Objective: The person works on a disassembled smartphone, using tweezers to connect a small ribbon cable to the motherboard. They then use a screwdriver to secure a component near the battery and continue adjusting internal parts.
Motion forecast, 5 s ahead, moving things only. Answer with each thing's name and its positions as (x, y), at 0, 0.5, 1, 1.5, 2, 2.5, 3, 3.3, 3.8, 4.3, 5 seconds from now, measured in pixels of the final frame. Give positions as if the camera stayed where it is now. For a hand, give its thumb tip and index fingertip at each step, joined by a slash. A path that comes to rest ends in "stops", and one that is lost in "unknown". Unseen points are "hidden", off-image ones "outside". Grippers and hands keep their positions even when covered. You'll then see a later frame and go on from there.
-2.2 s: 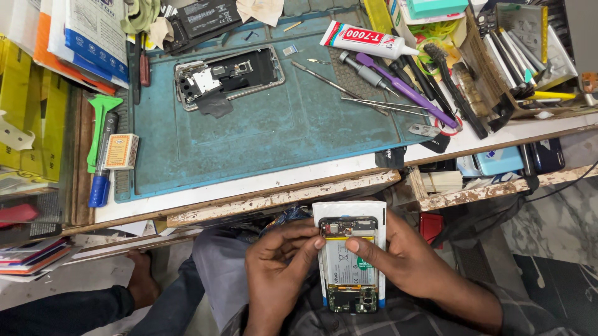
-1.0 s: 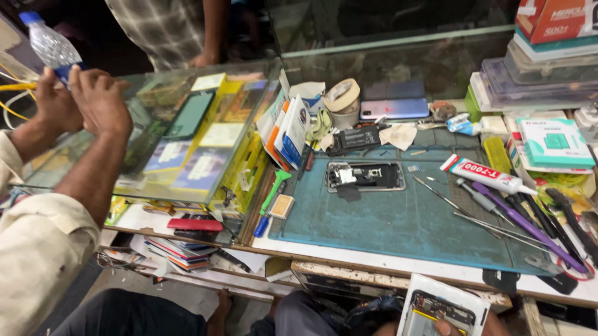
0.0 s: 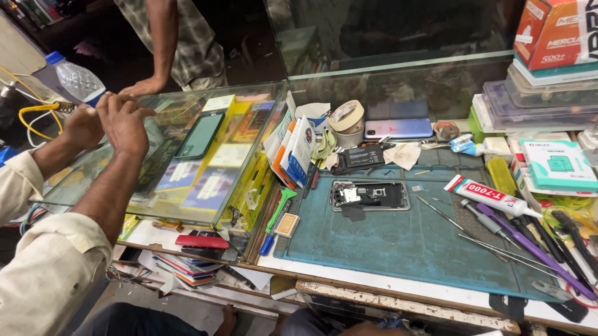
opened smartphone with exposed battery: (411, 325) (390, 320) (376, 310) (388, 319) outside outside outside outside outside (396, 311) (380, 244)
flat white packet with blue print: (418, 323) (397, 324) (377, 315) (387, 325) outside outside outside outside outside (399, 321) (381, 255)
left hand: (100, 165)/(130, 119) (306, 330)/(357, 285) (392, 317)/(392, 295) (403, 326)/(409, 308) outside outside outside outside outside (408, 314)/(418, 299) (364, 251)/(360, 244)

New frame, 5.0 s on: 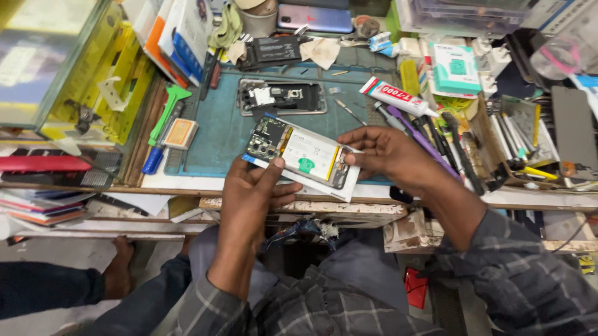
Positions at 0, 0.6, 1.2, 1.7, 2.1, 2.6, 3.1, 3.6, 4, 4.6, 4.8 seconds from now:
flat white packet with blue print: (301, 163) (295, 154) (318, 164) stops
left hand: (283, 159)/(277, 154) (269, 161)/(241, 160) (299, 170)/(279, 132) (317, 170)/(303, 127) (317, 167)/(303, 127) (316, 167)/(303, 127) (317, 167)/(303, 126) (318, 168)/(302, 127) (318, 168)/(304, 128) (328, 136)/(329, 130) (331, 139)/(332, 132)
right hand: (345, 161)/(338, 145) (336, 147)/(327, 130) (343, 135)/(340, 130) (337, 137)/(337, 129) (336, 137)/(337, 129) (350, 137)/(336, 131) (357, 145)/(338, 133) (351, 150)/(345, 143) (346, 140)/(338, 134) (348, 141)/(347, 133) (350, 144)/(349, 136)

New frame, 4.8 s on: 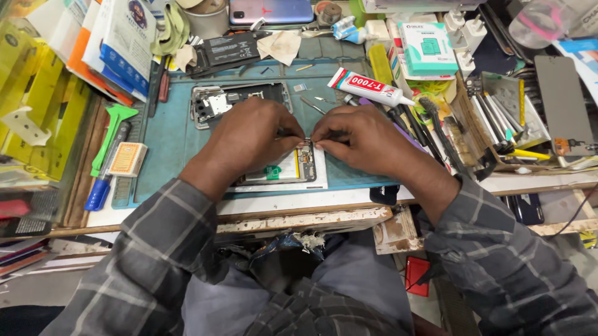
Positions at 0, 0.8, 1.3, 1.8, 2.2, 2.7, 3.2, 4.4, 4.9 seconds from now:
opened smartphone with exposed battery: (273, 166) (272, 160) (271, 161) (271, 161) (273, 159) (273, 160) (272, 160) (275, 155) (270, 128)
left hand: (297, 145)/(298, 136) (294, 187)/(283, 133) (294, 185)/(281, 136) (295, 190)/(281, 137) (295, 192)/(282, 134) (296, 193)/(283, 131) (296, 195)/(283, 131) (295, 186)/(288, 129) (295, 161)/(280, 106)
right hand: (318, 148)/(317, 139) (309, 140)/(313, 133) (310, 144)/(313, 136) (309, 140)/(312, 134) (314, 139)/(313, 136) (311, 143)/(314, 137) (312, 142)/(314, 139) (314, 133)/(305, 123) (303, 155)/(292, 97)

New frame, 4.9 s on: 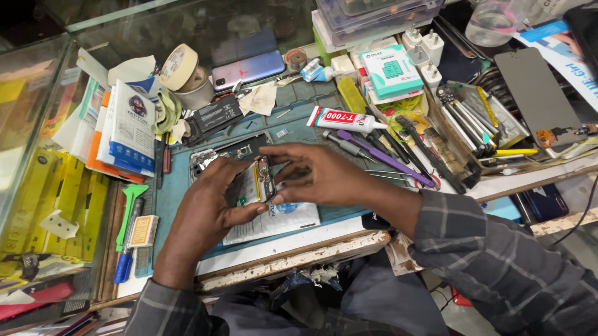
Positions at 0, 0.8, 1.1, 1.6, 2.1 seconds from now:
opened smartphone with exposed battery: (245, 185) (245, 192) (251, 184) (239, 253) (246, 261)
left hand: (271, 211)/(251, 163) (275, 214)/(250, 161) (273, 215)/(235, 149) (182, 267)/(177, 210) (189, 267)/(186, 229)
right hand: (280, 202)/(262, 151) (271, 189)/(258, 169) (277, 172)/(269, 161) (317, 248)/(280, 244) (318, 260)/(287, 265)

